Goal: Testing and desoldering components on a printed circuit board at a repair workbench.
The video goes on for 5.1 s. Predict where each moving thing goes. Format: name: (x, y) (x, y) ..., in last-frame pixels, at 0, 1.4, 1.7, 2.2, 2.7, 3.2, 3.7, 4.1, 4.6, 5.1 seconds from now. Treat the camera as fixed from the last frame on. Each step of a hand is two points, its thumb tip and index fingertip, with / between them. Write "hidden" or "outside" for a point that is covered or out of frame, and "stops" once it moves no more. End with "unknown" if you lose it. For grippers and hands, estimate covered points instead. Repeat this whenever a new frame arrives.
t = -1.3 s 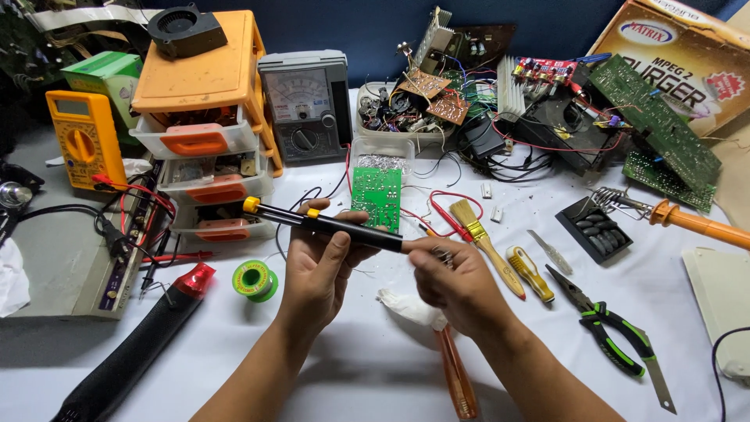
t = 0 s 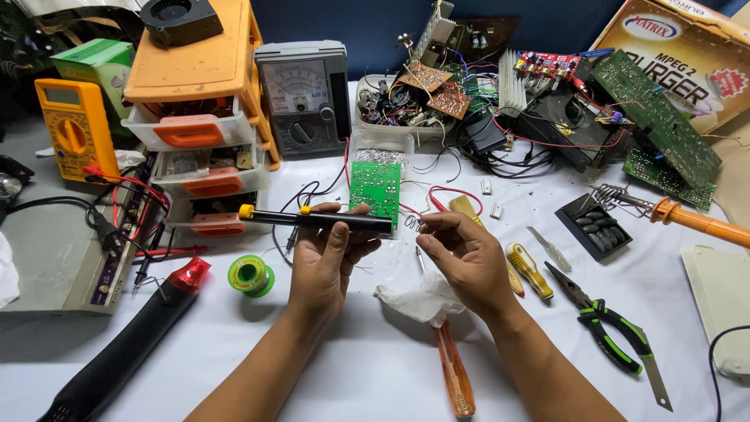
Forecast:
black and yellow desoldering pump: (319, 219) (330, 223) (338, 227) (303, 211) (269, 204) (213, 195) (199, 195) (218, 198) (316, 222) (329, 231)
small black pump nozzle: hidden hidden hidden hidden hidden (316, 270) (316, 270) (328, 258) (411, 238) (408, 244)
small metal coil spring: (414, 222) (413, 231) (410, 239) hidden hidden hidden hidden hidden hidden hidden
left hand: (341, 225)/(337, 210) (349, 228)/(344, 213) (358, 232)/(354, 217) (307, 216)/(319, 201) (281, 208)/(288, 185) (225, 199)/(231, 170) (207, 198)/(217, 173) (230, 199)/(236, 179) (328, 227)/(331, 214) (342, 232)/(343, 221)
right hand: (421, 240)/(422, 217) (419, 241)/(426, 224) (416, 248)/(415, 233) (460, 212)/(450, 207) (486, 198)/(488, 181) (508, 200)/(499, 174) (328, 284)/(326, 264) (330, 270)/(319, 249) (404, 251)/(402, 225) (404, 257)/(408, 234)

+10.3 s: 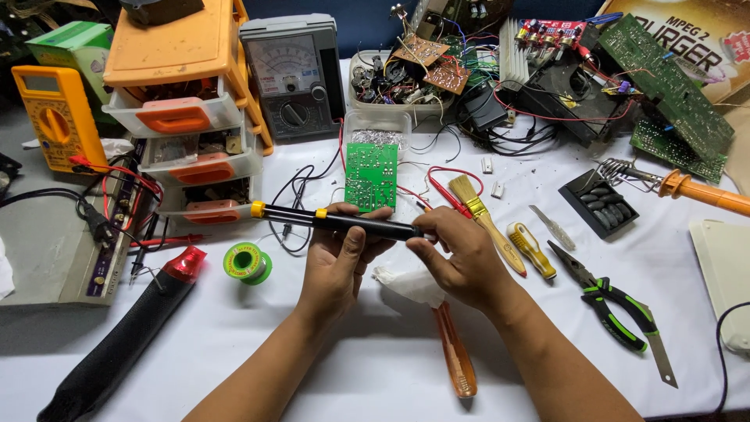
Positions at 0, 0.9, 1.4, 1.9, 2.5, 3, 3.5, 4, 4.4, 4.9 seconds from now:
black and yellow desoldering pump: (334, 222) (328, 216) (330, 213) (326, 217) (329, 213) (325, 223) (330, 230) (341, 247) (333, 230) (328, 221)
left hand: (357, 228)/(353, 211) (359, 226)/(345, 201) (368, 227)/(351, 188) (373, 230)/(353, 191) (370, 230)/(347, 190) (372, 234)/(348, 192) (378, 240)/(358, 198) (388, 252)/(375, 208) (379, 243)/(354, 193) (361, 230)/(346, 210)

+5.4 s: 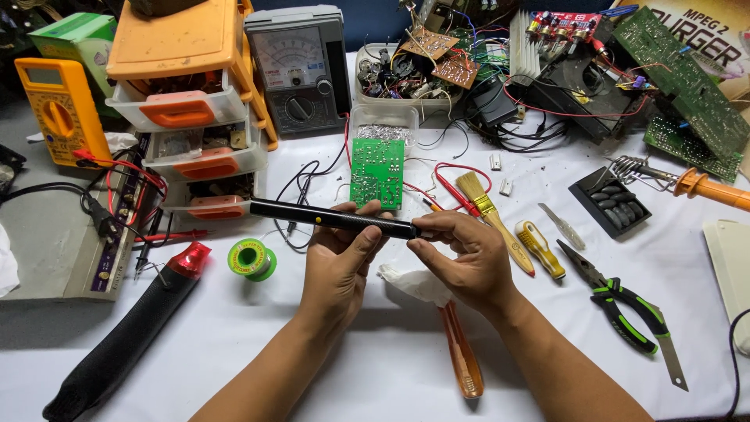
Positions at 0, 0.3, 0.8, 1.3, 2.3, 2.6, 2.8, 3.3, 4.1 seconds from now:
left hand: (378, 227)/(357, 207) (376, 226)/(361, 199) (377, 228)/(356, 190) (377, 233)/(356, 191) (374, 228)/(347, 189) (380, 235)/(352, 188) (374, 231)/(349, 188) (375, 231)/(348, 188) (380, 238)/(354, 197)
right hand: (419, 243)/(416, 221) (416, 242)/(413, 221) (411, 237)/(405, 220) (415, 236)/(409, 247) (414, 237)/(415, 240) (429, 231)/(423, 264) (417, 238)/(413, 238) (417, 238)/(413, 236) (406, 250)/(404, 229)

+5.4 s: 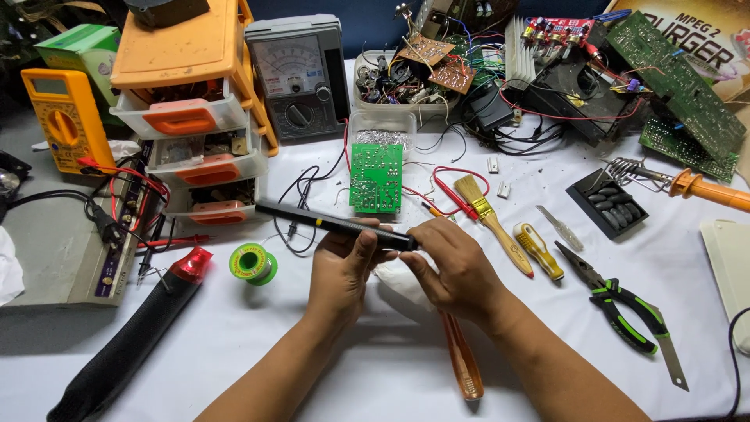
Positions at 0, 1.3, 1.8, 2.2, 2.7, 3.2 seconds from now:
left hand: (373, 230)/(376, 220) (381, 230)/(382, 217) (381, 235)/(381, 222) (389, 245)/(387, 224) (374, 235)/(380, 219) (378, 246)/(381, 225)
right hand: (404, 251)/(401, 245) (412, 240)/(404, 235) (402, 245)/(396, 245) (417, 243)/(401, 260) (405, 251)/(402, 232) (409, 258)/(407, 253)

